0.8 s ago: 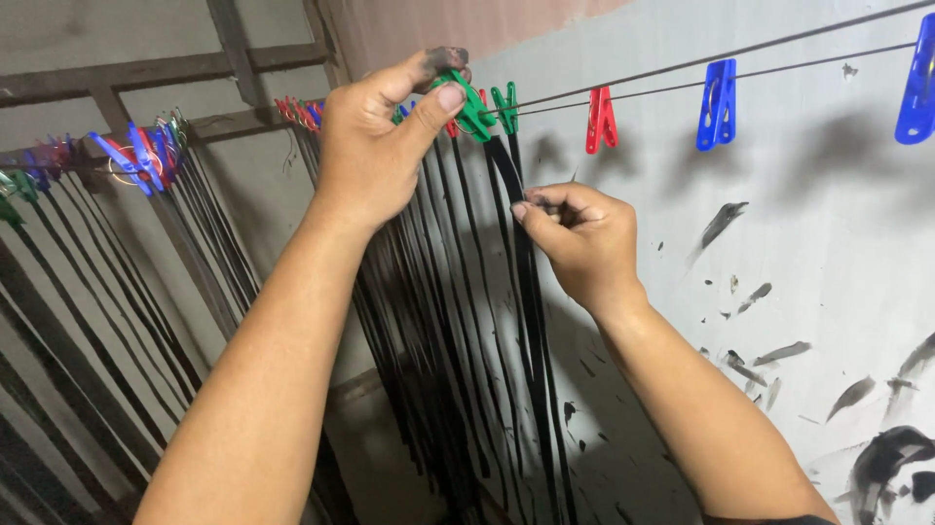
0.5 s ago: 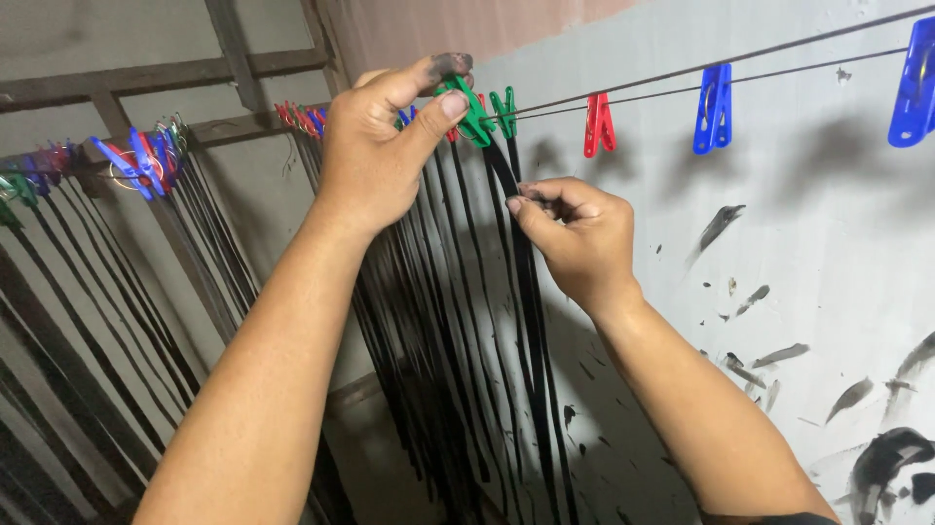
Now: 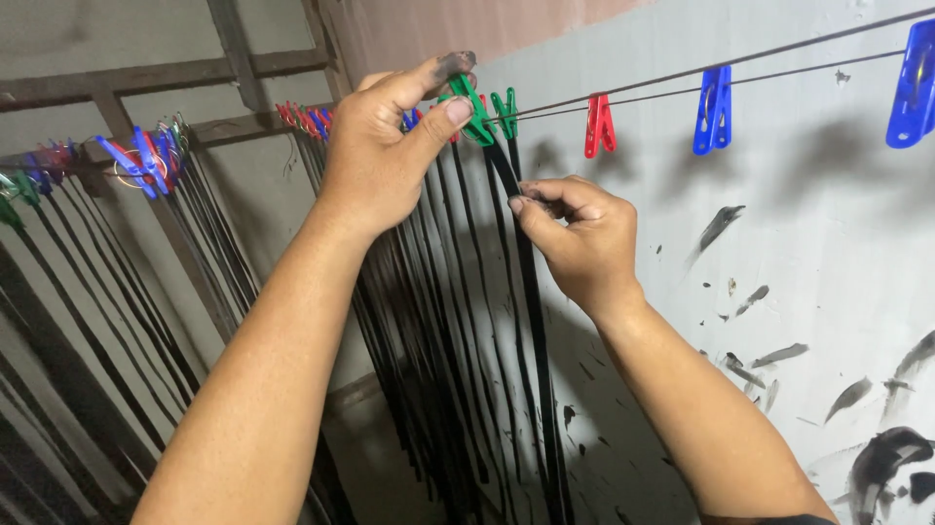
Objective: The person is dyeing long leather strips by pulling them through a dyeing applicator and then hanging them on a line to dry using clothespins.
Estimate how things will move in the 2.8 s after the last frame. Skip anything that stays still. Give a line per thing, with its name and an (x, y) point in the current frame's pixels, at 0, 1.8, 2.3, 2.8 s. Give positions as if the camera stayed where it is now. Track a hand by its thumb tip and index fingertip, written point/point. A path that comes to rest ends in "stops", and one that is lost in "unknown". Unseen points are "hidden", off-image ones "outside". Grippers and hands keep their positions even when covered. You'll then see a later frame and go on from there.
black leather strip: (536, 324) (434, 313) (434, 313) hidden
right hand: (520, 202)/(523, 192) (432, 203)/(421, 180) (429, 213)/(418, 189) (467, 396)/(474, 370)

